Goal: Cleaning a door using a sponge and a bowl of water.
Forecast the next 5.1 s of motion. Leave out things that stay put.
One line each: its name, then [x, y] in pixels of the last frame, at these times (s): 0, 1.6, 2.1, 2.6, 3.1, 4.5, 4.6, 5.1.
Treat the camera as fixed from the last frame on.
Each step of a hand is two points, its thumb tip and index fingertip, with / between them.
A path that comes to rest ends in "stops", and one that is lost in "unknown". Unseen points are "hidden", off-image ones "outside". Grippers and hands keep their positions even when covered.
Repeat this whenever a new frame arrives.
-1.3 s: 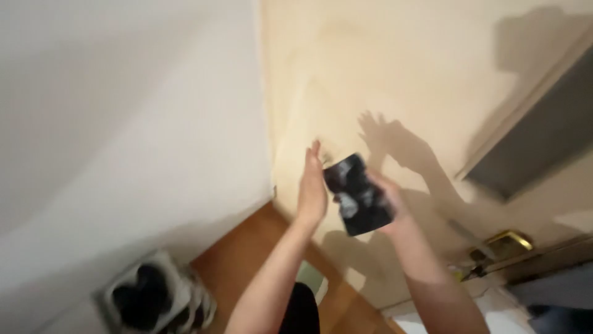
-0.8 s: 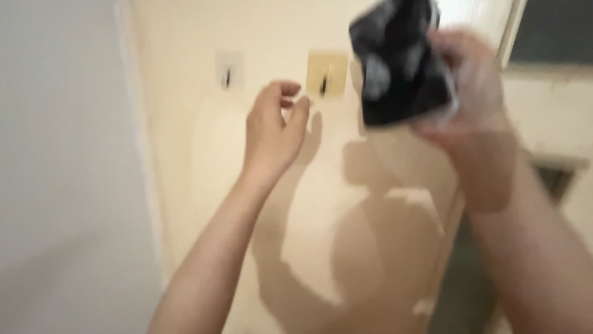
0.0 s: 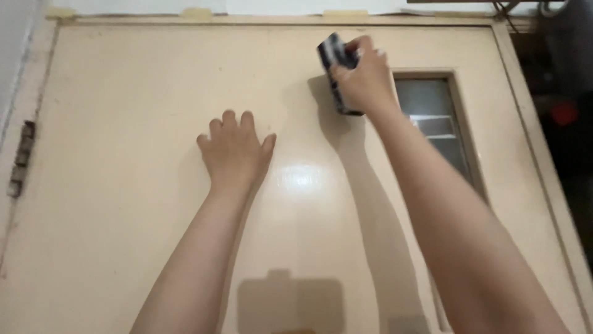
black sponge: [340, 72] [287, 75] [323, 73] [358, 71] [273, 72] [335, 79] [366, 74] [374, 74]
left hand: [271, 140]/[246, 125] [272, 176]/[240, 139] [271, 177]/[238, 140] [273, 176]/[239, 140] [277, 177]/[242, 139] [277, 176]/[243, 135] [278, 176]/[244, 135] [278, 175]/[240, 142]
right hand: [337, 68]/[353, 47] [286, 85]/[283, 74] unknown

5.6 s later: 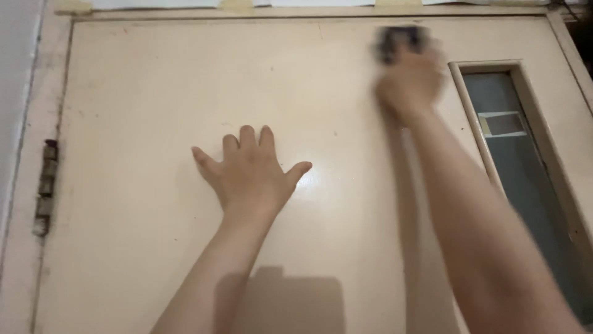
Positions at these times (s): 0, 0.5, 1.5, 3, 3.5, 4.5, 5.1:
black sponge: [401, 46] [392, 62] [286, 64] [168, 57] [168, 52] [180, 46] [332, 76]
left hand: [305, 166]/[261, 136] [282, 178]/[242, 139] [275, 201]/[205, 150] [250, 224]/[207, 163] [241, 212]/[221, 163] [262, 207]/[226, 150] [287, 198]/[213, 153]
right hand: [385, 72]/[390, 36] [372, 90]/[369, 54] [284, 99]/[273, 69] [180, 95]/[158, 62] [187, 83]/[166, 48] [198, 77]/[174, 37] [289, 139]/[273, 111]

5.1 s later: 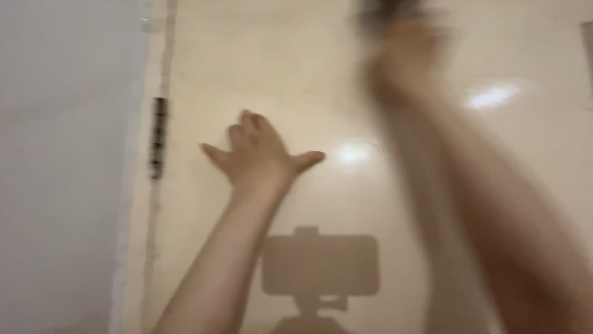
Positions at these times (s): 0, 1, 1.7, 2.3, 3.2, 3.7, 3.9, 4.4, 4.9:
black sponge: [387, 13] [572, 58] [472, 64] [469, 90] [488, 100] [393, 60] [303, 124] [276, 128] [279, 73]
left hand: [328, 162]/[253, 114] [354, 154]/[283, 121] [403, 163]/[338, 116] [412, 159]/[353, 124] [384, 184]/[322, 144] [347, 205]/[277, 163] [344, 218]/[272, 164] [341, 216]/[275, 159] [334, 218]/[281, 171]
right hand: [333, 96]/[316, 64] [497, 87]/[518, 48] [463, 98]/[462, 68] [457, 111]/[452, 82] [473, 115]/[472, 100] [386, 81]/[382, 62] [326, 133]/[309, 112] [297, 120]/[278, 107] [297, 92]/[274, 72]

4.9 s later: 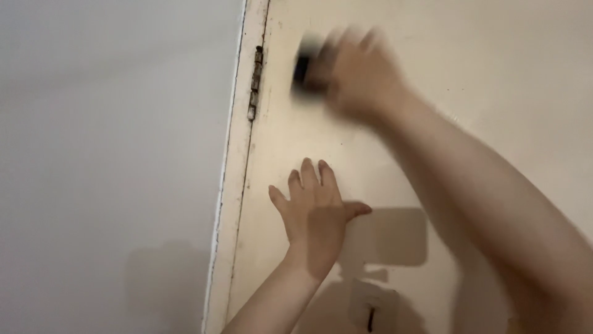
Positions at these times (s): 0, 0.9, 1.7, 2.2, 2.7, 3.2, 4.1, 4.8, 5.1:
black sponge: [315, 69] [322, 30] [287, 110] [305, 71] [287, 136] [329, 70] [303, 127] [315, 115] [290, 184]
left hand: [370, 208]/[319, 164] [375, 216]/[322, 168] [377, 219]/[323, 170] [378, 224]/[324, 176] [380, 230]/[329, 179] [383, 235]/[332, 185] [262, 184]/[254, 187] [265, 197]/[261, 199] [268, 208]/[264, 208]
right hand: [333, 86]/[311, 68] [318, 67]/[302, 50] [301, 115]/[287, 104] [303, 107]/[285, 89] [306, 134]/[292, 116] [344, 93]/[331, 68] [319, 139]/[295, 119] [319, 140]/[303, 122] [324, 142]/[311, 117]

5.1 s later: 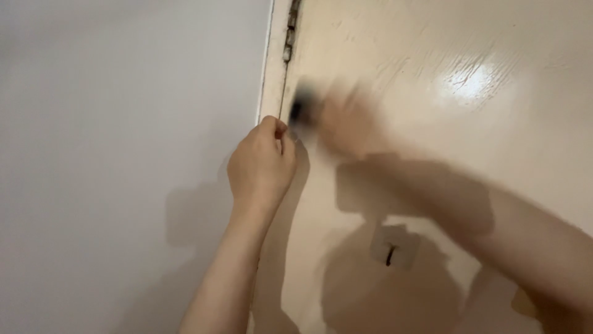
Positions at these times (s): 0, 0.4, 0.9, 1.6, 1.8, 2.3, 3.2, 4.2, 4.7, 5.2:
black sponge: [309, 109] [358, 120] [441, 47] [458, 236] [566, 44] outside outside outside outside outside
left hand: [285, 132]/[281, 133] [300, 134]/[298, 133] [333, 130]/[332, 127] [420, 119]/[414, 108] [459, 118]/[455, 101] [542, 94]/[552, 68] outside outside outside outside
right hand: [351, 62]/[339, 28] [373, 131]/[356, 116] [433, 96]/[425, 62] [471, 250]/[451, 243] [587, 83]/[561, 58] outside outside outside outside outside

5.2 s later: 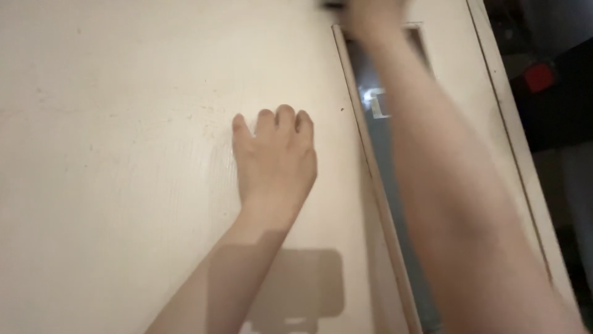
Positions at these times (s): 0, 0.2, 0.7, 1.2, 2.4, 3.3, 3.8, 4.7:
black sponge: [337, 7] outside outside outside outside [439, 57] [462, 163] [512, 235]
left hand: [293, 142]/[294, 119] [300, 143]/[298, 116] [334, 130]/[303, 121] [337, 127]/[322, 95] [334, 139]/[339, 80] [344, 164]/[345, 110] [401, 242]/[400, 203] [442, 333]/[442, 325]
right hand: [346, 12]/[353, 1] [298, 20]/outside [308, 23]/outside [294, 20]/outside outside [425, 76]/[432, 49] [451, 183]/[456, 155] [500, 260]/[506, 228]

